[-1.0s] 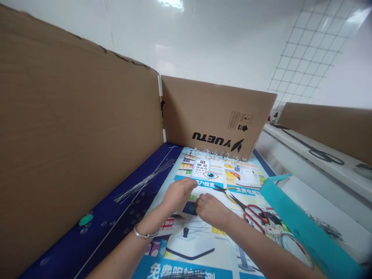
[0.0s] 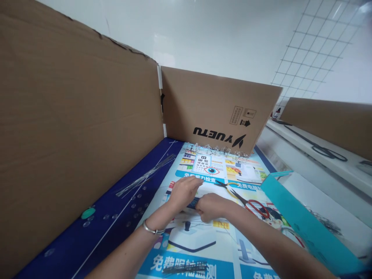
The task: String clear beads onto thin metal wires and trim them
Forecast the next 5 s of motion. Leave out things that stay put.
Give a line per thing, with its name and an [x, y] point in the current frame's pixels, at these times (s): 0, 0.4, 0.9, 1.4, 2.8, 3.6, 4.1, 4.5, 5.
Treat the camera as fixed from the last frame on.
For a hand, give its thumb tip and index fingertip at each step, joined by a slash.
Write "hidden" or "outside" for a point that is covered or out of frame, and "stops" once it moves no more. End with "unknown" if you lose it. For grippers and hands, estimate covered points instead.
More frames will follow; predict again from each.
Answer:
left hand: [198, 184]/[203, 183] [207, 202]/[206, 205] [202, 215]/[204, 218] unknown
right hand: [204, 217]/[204, 217] [210, 227]/[208, 228] [204, 254]/[202, 253] [203, 253]/[201, 258] [206, 254]/[195, 256] [197, 256]/[199, 258] [209, 233]/[210, 238] [215, 227]/[214, 232] [214, 232]/[211, 226]

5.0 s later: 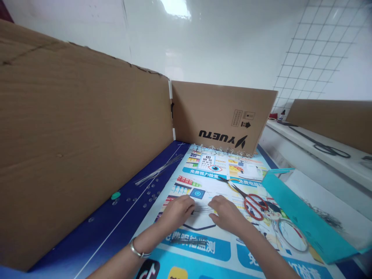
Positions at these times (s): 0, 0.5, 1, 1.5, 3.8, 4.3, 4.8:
left hand: [193, 206]/[194, 209] [181, 195]/[183, 197] [184, 198]/[185, 200] [187, 204]/[186, 201] [128, 210]/[129, 213] [127, 212]/[130, 213] [148, 208]/[150, 210]
right hand: [213, 214]/[211, 210] [201, 208]/[199, 208] [212, 207]/[209, 205] [276, 233]/[270, 232] unknown

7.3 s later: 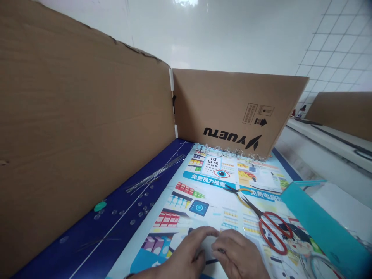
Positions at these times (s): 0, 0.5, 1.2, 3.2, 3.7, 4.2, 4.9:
bundle of short wires: hidden hidden [181, 223] [196, 238] stops
thin metal wire: hidden hidden hidden [209, 200] [209, 199] [214, 195] [217, 187]
left hand: [200, 257]/[216, 235] [195, 220]/[201, 217] [187, 197]/[193, 194] [195, 195]/[193, 200] [197, 196]/[197, 201] [192, 194]/[192, 199] [204, 186]/[204, 184]
right hand: [216, 248]/[211, 253] [219, 246]/[217, 254] [195, 239]/[192, 238] [220, 202]/[221, 202] [221, 203]/[221, 202] [236, 202]/[235, 202] [245, 195]/[237, 195]

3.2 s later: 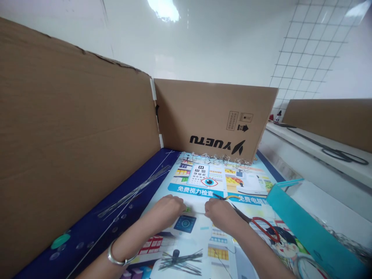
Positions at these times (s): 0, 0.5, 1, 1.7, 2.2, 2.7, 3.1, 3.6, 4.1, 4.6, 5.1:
thin metal wire: [196, 212] [196, 212] [201, 207] [203, 198] [199, 196] [197, 197] [196, 197] [196, 196] [197, 195] [199, 196] [201, 196]
left hand: [181, 210]/[179, 215] [183, 210]/[184, 215] [178, 209]/[178, 214] [189, 198]/[189, 196] [178, 205]/[183, 209] [177, 199]/[181, 203] [175, 198]/[181, 199] [174, 199]/[182, 196] [182, 194]/[188, 193] [189, 193]/[190, 193] [196, 202]/[198, 194]
right hand: [208, 214]/[209, 213] [208, 214]/[209, 213] [224, 211]/[223, 211] [232, 203]/[224, 204] [222, 200]/[218, 202] [216, 204]/[212, 206] [214, 205]/[208, 205] [215, 205]/[208, 204] [211, 200]/[207, 200] [209, 195]/[208, 196] [209, 198]/[204, 197]

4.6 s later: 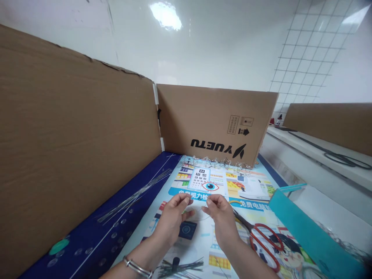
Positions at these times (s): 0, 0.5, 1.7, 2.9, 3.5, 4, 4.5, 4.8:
yellow-handled pliers: [232, 204] hidden [226, 194] [214, 200] [214, 200] [214, 200] [214, 201] [211, 204]
left hand: [190, 197]/[190, 197] [197, 207]/[199, 199] [189, 196]/[191, 197] [193, 201]/[191, 207] [193, 201]/[191, 208] [193, 201]/[191, 208] [194, 202]/[193, 209] [196, 202]/[196, 209]
right hand: [209, 200]/[208, 201] [210, 203]/[205, 202] [229, 193]/[226, 190] [213, 200]/[213, 200] [213, 200]/[214, 201] [214, 199]/[213, 201] [213, 200]/[213, 202] [213, 203]/[212, 205]

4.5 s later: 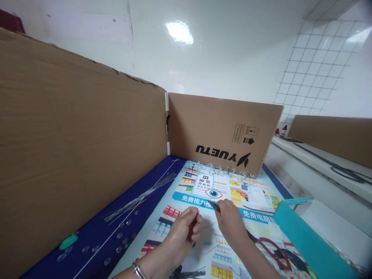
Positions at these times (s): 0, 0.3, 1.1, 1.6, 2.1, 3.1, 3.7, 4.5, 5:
yellow-handled pliers: [218, 208] [216, 212] [214, 224] [219, 228] [219, 228] [222, 227] [212, 219] [225, 219] hidden
thin metal wire: [203, 206] [203, 207] [202, 211] [206, 214] [206, 216] [210, 228] [202, 221] [205, 228] [147, 255]
left hand: [199, 208]/[198, 215] [202, 208]/[201, 215] [201, 207]/[200, 215] [204, 212]/[205, 219] [206, 214]/[205, 222] [212, 227]/[212, 230] [205, 219]/[207, 221] [197, 223]/[197, 231] [139, 249]/[140, 261]
right hand: [218, 208]/[217, 210] [217, 211]/[216, 212] [210, 227]/[210, 230] [214, 229]/[217, 235] [217, 230]/[218, 232] [225, 224]/[223, 220] [217, 224]/[215, 220] [225, 221]/[225, 215] [211, 219]/[209, 214]

